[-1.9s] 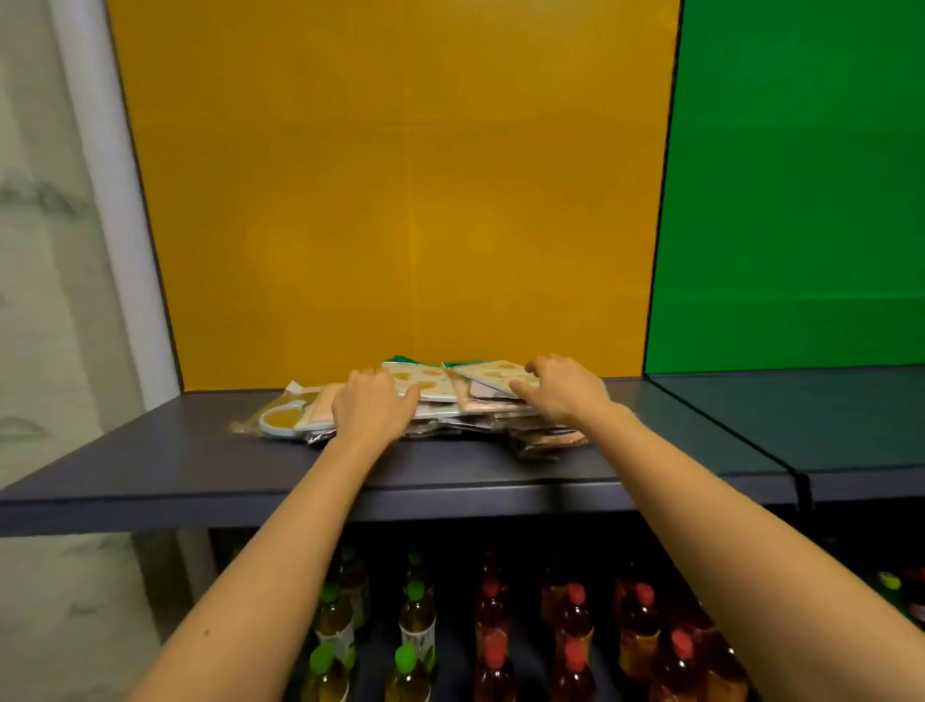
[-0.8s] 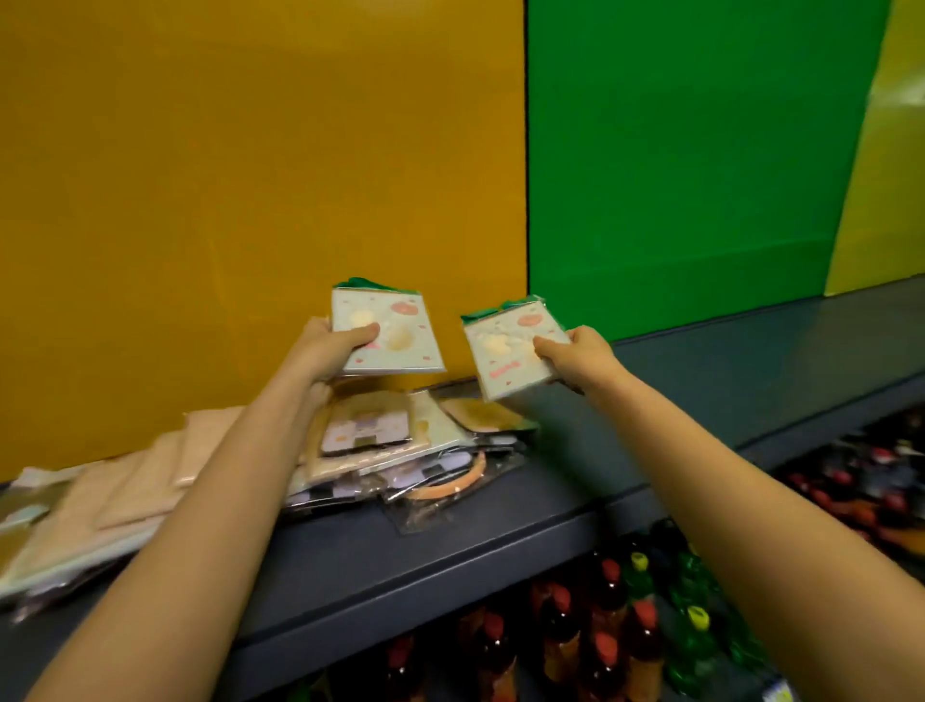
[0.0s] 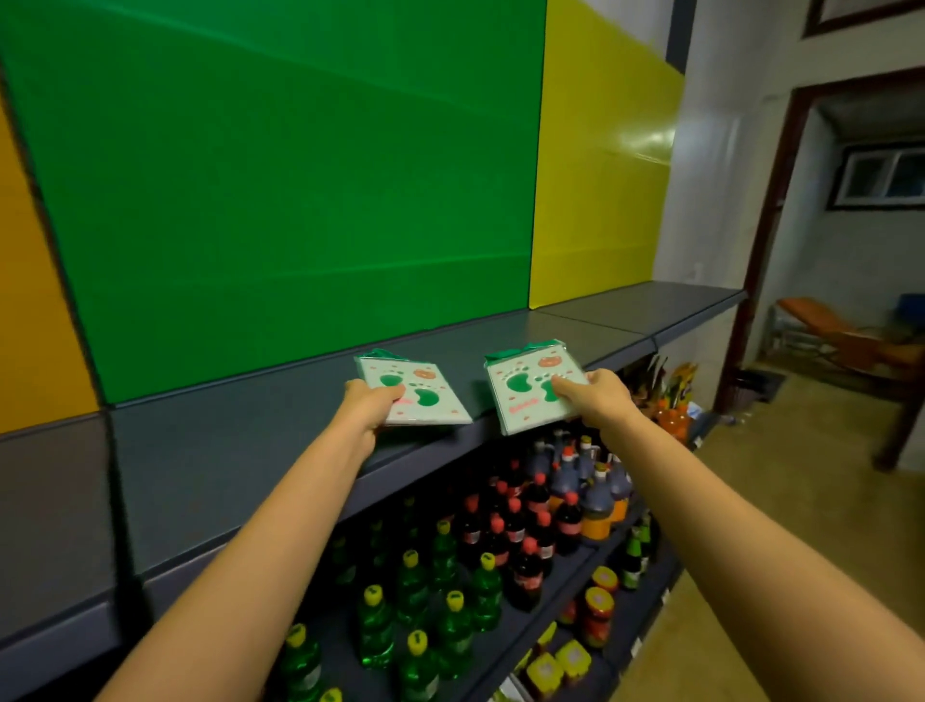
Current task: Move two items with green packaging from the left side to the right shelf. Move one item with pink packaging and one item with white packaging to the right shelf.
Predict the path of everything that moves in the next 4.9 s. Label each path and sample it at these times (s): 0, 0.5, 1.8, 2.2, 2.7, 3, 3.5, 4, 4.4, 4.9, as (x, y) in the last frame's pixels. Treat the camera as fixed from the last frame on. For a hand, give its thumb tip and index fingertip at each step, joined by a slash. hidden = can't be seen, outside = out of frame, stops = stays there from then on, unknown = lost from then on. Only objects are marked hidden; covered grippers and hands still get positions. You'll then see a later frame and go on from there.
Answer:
green footprint-print packet: (412, 389) (496, 330) (547, 334) stops
green footprint-print packet: (535, 386) (583, 340) hidden hidden hidden hidden hidden hidden hidden hidden
white cartoon-print packet: outside outside outside outside outside outside outside outside outside (32, 426)
left hand: (405, 391)/(384, 391) (492, 330)/(472, 331) (453, 353)/(428, 354) (285, 512)/(237, 543) unknown
right hand: (546, 379)/(561, 395) (591, 331)/(603, 340) (488, 333)/(470, 326) (359, 434)/(321, 420) outside outside outside outside outside (40, 421)/(80, 416)

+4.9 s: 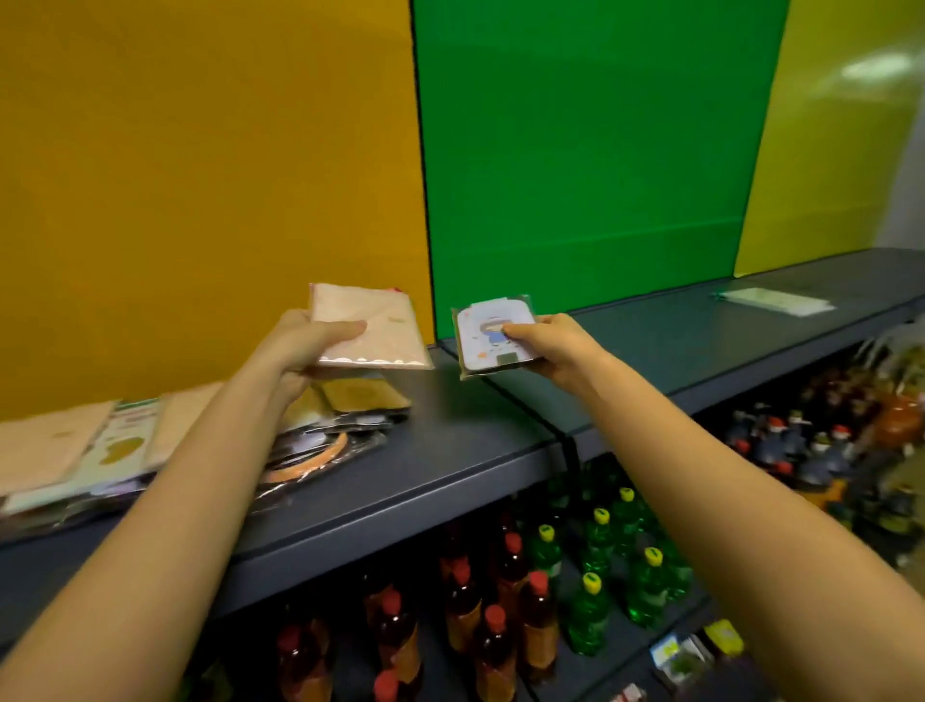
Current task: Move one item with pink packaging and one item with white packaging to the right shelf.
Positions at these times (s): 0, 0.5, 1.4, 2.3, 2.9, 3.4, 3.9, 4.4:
pink quilted packet: (369, 326) (608, 342) (663, 330) stops
white cartoon-print packet: (496, 334) (756, 333) (747, 310) (756, 313) hidden hidden hidden hidden
pink quilted packet: (181, 420) (181, 420) (181, 420) (181, 420) (181, 420) (181, 420) (220, 409) (231, 372)
white cartoon-print packet: (361, 394) (361, 394) (361, 394) (361, 394) (361, 394) (334, 387) (347, 358) (393, 354)
left hand: (362, 331)/(359, 323) (614, 344)/(589, 340) (664, 324)/(623, 321) (609, 378)/(571, 384) (405, 484)/(356, 498) (216, 424)/(167, 442) (273, 399)/(169, 403) (221, 375)/(209, 369)
right hand: (501, 331)/(503, 333) (752, 330)/(760, 333) (734, 308)/(741, 311) (629, 349)/(600, 340) (440, 407)/(438, 420) (316, 398)/(340, 389) (344, 363)/(361, 362) (388, 359)/(391, 361)

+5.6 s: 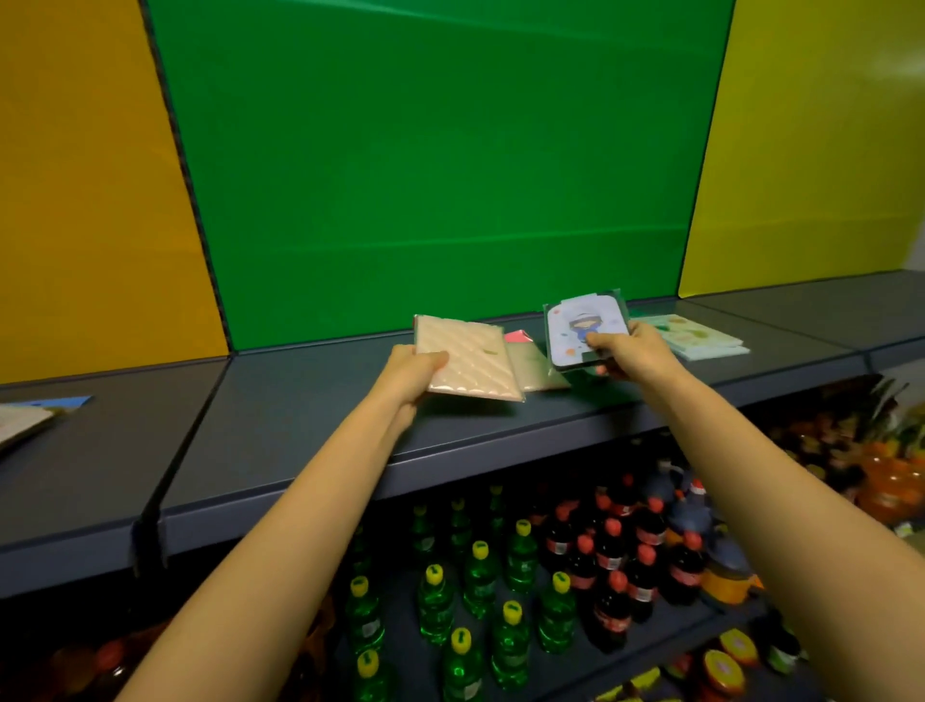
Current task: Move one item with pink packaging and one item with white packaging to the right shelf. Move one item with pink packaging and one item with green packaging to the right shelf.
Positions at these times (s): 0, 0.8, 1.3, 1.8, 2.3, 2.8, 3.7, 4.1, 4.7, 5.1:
pink quilted packet: (467, 359) (513, 359) (486, 355) stops
white cartoon-print packet: (587, 330) (595, 351) stops
pink quilted packet: outside outside outside outside outside outside outside (125, 371) (389, 380) (502, 352)
green footprint packet with orange flower: outside outside outside outside outside outside outside (216, 389) (505, 393) (632, 344)
left hand: (446, 360)/(441, 358) (490, 347)/(465, 342) (270, 403)/(244, 409) outside outside outside outside (50, 371)/(85, 369) (352, 383)/(363, 381) (481, 347)/(466, 345)
right hand: (586, 338)/(588, 334) (598, 337)/(623, 317) (398, 382)/(384, 359) outside/(26, 463) outside outside outside/(46, 370) (248, 390)/(294, 379) (531, 390)/(552, 384) (645, 348)/(659, 346)

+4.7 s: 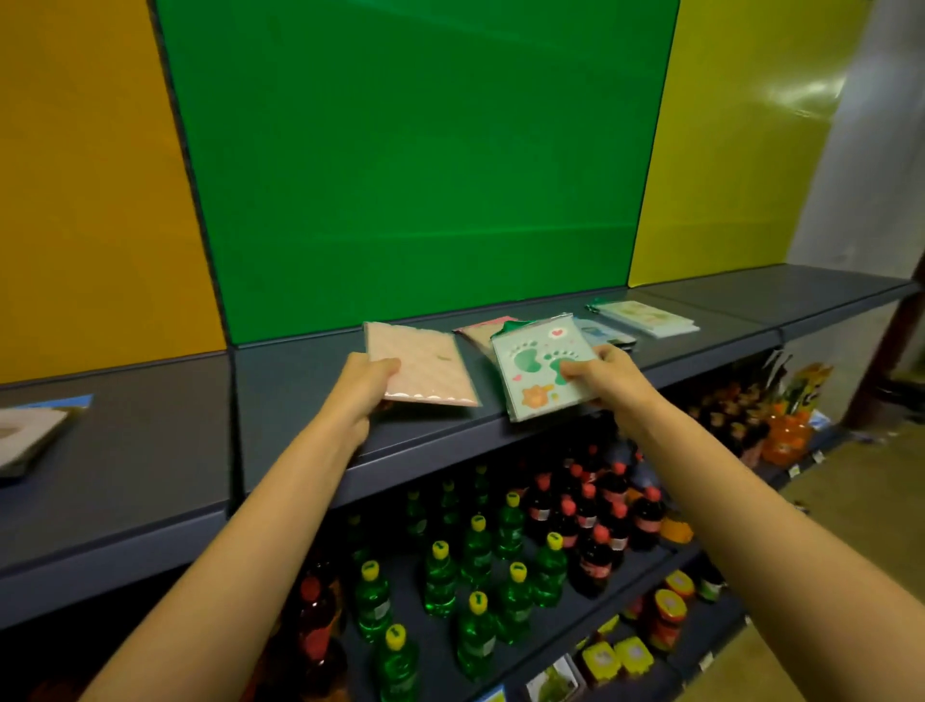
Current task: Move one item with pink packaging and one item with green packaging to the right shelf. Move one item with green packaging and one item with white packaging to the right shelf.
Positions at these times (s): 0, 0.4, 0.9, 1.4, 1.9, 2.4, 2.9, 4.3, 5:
pink quilted packet: (421, 363) (512, 335) (533, 346) (519, 345) stops
green footprint packet with orange flower: (545, 366) (625, 326) (654, 288) (651, 316) stops
green Happy Day footprint packet: outside outside outside outside outside outside outside outside (213, 364)
white cartoon-print packet: (26, 431) (26, 431) (26, 431) (26, 431) (26, 431) (26, 431) outside (1, 372) (392, 374)
left hand: (396, 366)/(398, 365) (496, 331)/(476, 330) (525, 309)/(517, 297) (553, 301)/(534, 297) (450, 362)/(413, 356) (85, 550)/outside outside outside (205, 367)/(203, 361)
right hand: (557, 365)/(571, 359) (635, 327)/(642, 326) (660, 285)/(673, 289) (634, 289)/(637, 277) (496, 338)/(475, 331) (227, 452)/(207, 440) outside outside (388, 371)/(402, 369)

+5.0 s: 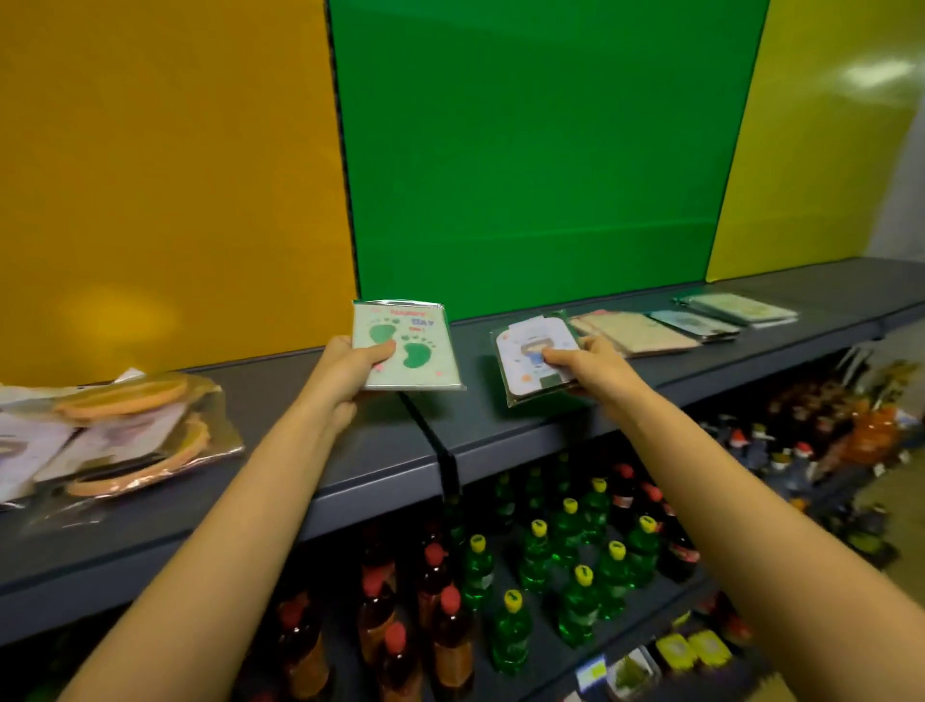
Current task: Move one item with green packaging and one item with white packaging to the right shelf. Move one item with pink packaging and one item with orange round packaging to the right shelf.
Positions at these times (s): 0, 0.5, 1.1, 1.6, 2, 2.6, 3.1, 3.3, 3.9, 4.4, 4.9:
green Happy Day footprint packet: (405, 344) (550, 358) (595, 308) (676, 288) (737, 299) stops
white cartoon-print packet: (536, 356) (670, 356) (700, 309) (686, 323) stops
orange round mirror in clear bag: (126, 398) (126, 398) (126, 398) (126, 398) (126, 398) (126, 398) (126, 398) (126, 398) (144, 395) (126, 399) (122, 358)
left hand: (396, 347)/(382, 344) (553, 361)/(536, 357) (600, 309)/(583, 310) (664, 290)/(670, 290) (731, 292)/(701, 294) (665, 301)/(641, 300) (551, 426)/(521, 440) (442, 517)/(401, 544) outside outside outside
right hand: (541, 352)/(548, 352) (678, 351)/(676, 353) (706, 305)/(706, 308) (727, 287)/(724, 292) (781, 274)/(779, 279) (699, 286)/(682, 287) (576, 369)/(547, 367) (482, 419)/(451, 416) (214, 407)/(234, 423) (94, 394)/(171, 384) (110, 351)/(136, 348)

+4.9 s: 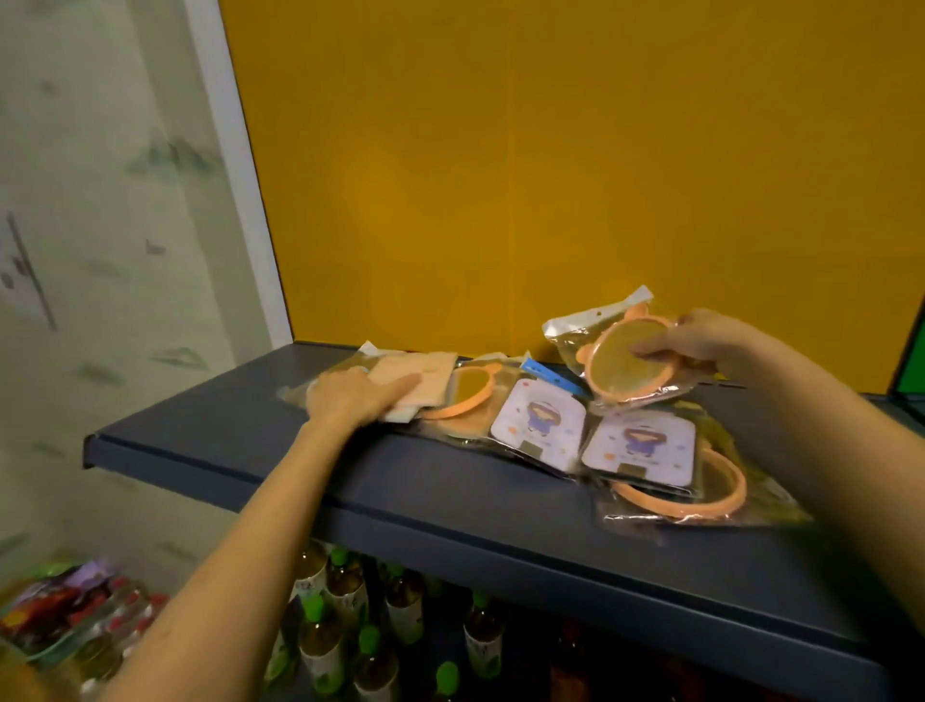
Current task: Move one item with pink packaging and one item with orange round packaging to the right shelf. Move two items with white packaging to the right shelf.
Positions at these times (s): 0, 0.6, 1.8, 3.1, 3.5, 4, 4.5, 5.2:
pink quilted packet: (412, 378) (386, 366) outside hidden hidden hidden hidden hidden
orange round mirror in clear bag: (630, 358) (648, 366) outside outside stops
white cartoon-print packet: (642, 444) (642, 444) (642, 444) (642, 444) (642, 444) (642, 444) (633, 442) (674, 398)
left hand: (416, 373)/(365, 377) (402, 376)/(362, 362) outside outside outside outside/(631, 693) (491, 491)/(459, 484) (589, 440)/(522, 383)
right hand: (633, 351)/(654, 352) (643, 365)/(664, 362) outside outside outside (870, 588)/(854, 588) (629, 440)/(693, 427) (674, 400)/(699, 393)

